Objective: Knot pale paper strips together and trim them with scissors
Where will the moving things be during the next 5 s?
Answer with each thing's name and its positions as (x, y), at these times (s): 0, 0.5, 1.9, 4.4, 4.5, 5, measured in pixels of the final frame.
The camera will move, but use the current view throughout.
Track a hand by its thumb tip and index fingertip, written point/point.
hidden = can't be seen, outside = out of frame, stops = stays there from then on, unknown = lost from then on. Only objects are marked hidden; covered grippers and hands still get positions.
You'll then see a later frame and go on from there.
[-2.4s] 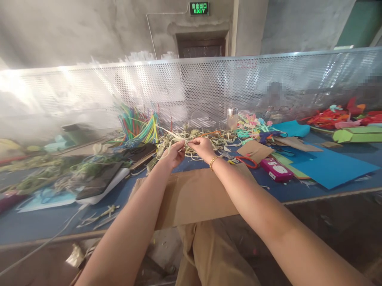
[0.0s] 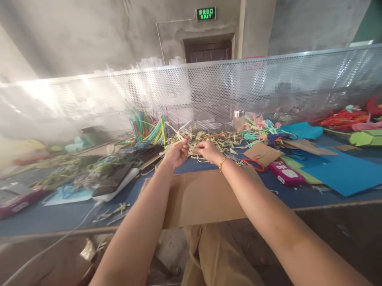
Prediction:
bunch of pale paper strips: (182, 139) (187, 143) (185, 136) (210, 140) stops
left hand: (187, 141)/(187, 138) (180, 138)/(181, 139) (175, 139)/(175, 139) (197, 151)/(196, 156) (195, 151)/(194, 155) (207, 149)/(208, 155)
right hand: (193, 151)/(195, 154) (202, 149)/(204, 152) (203, 143)/(203, 143) (225, 130)/(224, 131) (231, 129)/(229, 130) (222, 131)/(220, 138)

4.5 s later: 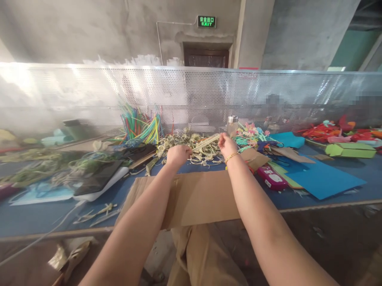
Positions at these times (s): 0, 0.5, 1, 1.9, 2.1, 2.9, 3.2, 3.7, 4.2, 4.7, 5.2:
bunch of pale paper strips: (207, 143) (207, 143) (217, 156) (211, 147) (211, 148) (216, 153) (217, 153) (222, 157) (220, 158) (209, 146) (208, 145)
left hand: (189, 153)/(189, 157) (202, 151)/(202, 158) (211, 159)/(212, 166) (207, 149)/(212, 157) (208, 149)/(212, 157) (211, 154)/(215, 163) (212, 155)/(214, 163) (216, 158)/(217, 167) (216, 159)/(217, 168) (206, 148)/(210, 155) (205, 148)/(210, 155)
right hand: (225, 133)/(223, 135) (217, 135)/(214, 141) (202, 141)/(205, 145) (178, 147)/(177, 146) (176, 146)/(177, 147) (195, 136)/(195, 137) (208, 140)/(208, 138) (207, 131)/(208, 132) (200, 124)/(204, 126) (170, 137)/(168, 136) (189, 137)/(187, 137)

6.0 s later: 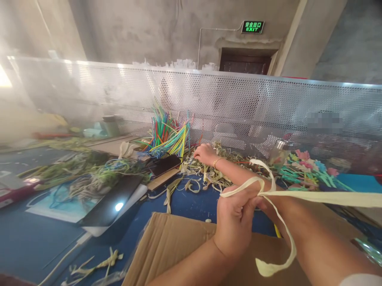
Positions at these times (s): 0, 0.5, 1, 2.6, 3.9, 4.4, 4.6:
bunch of pale paper strips: (264, 194) (262, 194) (260, 192) (276, 205) (219, 150) (202, 137) (204, 131)
thin blue string: hidden hidden hidden (274, 88) hidden (364, 158) (329, 158)
left hand: (259, 199)/(265, 212) (259, 198)/(266, 211) (256, 197)/(266, 209) (269, 208)/(275, 223) (220, 153)/(218, 155) (202, 128)/(200, 128) (208, 133)/(209, 133)
right hand: (195, 158)/(195, 159) (189, 166)/(190, 166) (193, 165)/(194, 166) (289, 65)/(282, 58) outside (374, 143)/(359, 141) (345, 143)/(326, 142)

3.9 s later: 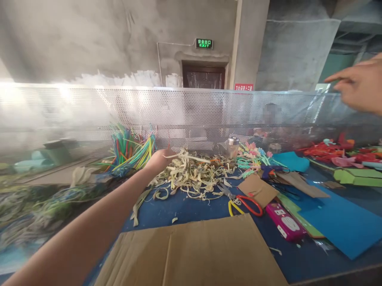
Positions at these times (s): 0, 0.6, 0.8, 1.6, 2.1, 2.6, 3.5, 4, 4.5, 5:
bunch of pale paper strips: (177, 156) (161, 148) (160, 143) (175, 187) (171, 205) (193, 217) (191, 224) (187, 217) (189, 232) (171, 246)
thin blue string: hidden (252, 145) (230, 150) (240, 188) (269, 206) (204, 251) (207, 246) (213, 269) outside outside
left hand: (178, 158)/(177, 161) (159, 140)/(159, 140) (163, 144)/(164, 143) (176, 199)/(179, 199) (177, 218)/(179, 217) (192, 226)/(191, 226) (189, 240)/(189, 239) (187, 231)/(185, 229) (197, 248)/(194, 238) (176, 232)/(176, 241)
right hand: (332, 80)/(327, 86) (253, 135)/(250, 135) (234, 139)/(228, 140) (245, 176)/(240, 174) (283, 195)/(274, 191) (218, 236)/(214, 228) (205, 226)/(204, 230) (215, 243)/(209, 236) (190, 266)/(188, 251) outside/(197, 281)

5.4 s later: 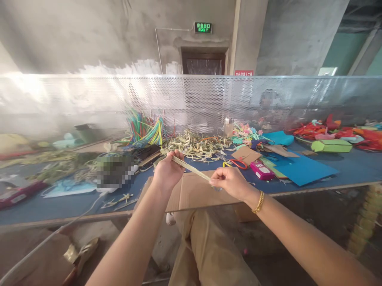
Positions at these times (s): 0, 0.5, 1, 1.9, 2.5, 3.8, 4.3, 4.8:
bunch of pale paper strips: (190, 168) (233, 160) (232, 158) (212, 187) (195, 195) (192, 197) (188, 189) (197, 192)
thin blue string: (217, 188) (253, 176) (256, 175) (226, 196) (211, 178) (220, 175) (200, 181) (217, 185)
left hand: (173, 154)/(171, 153) (188, 151)/(186, 152) (232, 201)/(238, 196) (210, 190)/(214, 195) (196, 173)/(195, 180) (205, 176)/(206, 183) (191, 171)/(189, 171) (203, 183)/(201, 187)
right hand: (210, 183)/(214, 186) (243, 163)/(247, 167) (247, 158)/(251, 164) (217, 183)/(218, 189) (208, 164)/(204, 164) (199, 157)/(202, 158) (204, 180)/(206, 182) (197, 169)/(200, 170)

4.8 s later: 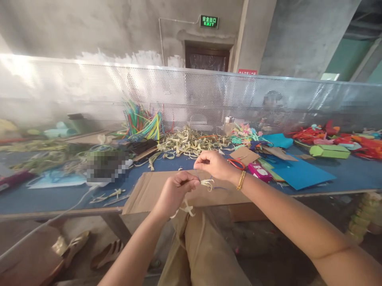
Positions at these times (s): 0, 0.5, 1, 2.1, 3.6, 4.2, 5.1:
bunch of pale paper strips: (192, 192) (190, 189) (196, 192) (189, 188) (190, 197) (191, 198) (191, 184)
thin blue string: (214, 186) (191, 184) (196, 183) (190, 188) (194, 192) (202, 201) (205, 193)
left hand: (199, 182)/(198, 186) (189, 177)/(188, 180) (195, 186)/(196, 192) (182, 185)/(182, 189) (185, 186)/(185, 184) (184, 188)/(191, 189) (184, 175)/(184, 174)
right hand: (194, 167)/(197, 169) (196, 189)/(197, 193) (197, 176)/(198, 181) (186, 187)/(190, 192) (190, 180)/(192, 181) (191, 181)/(193, 182) (190, 176)/(192, 178)

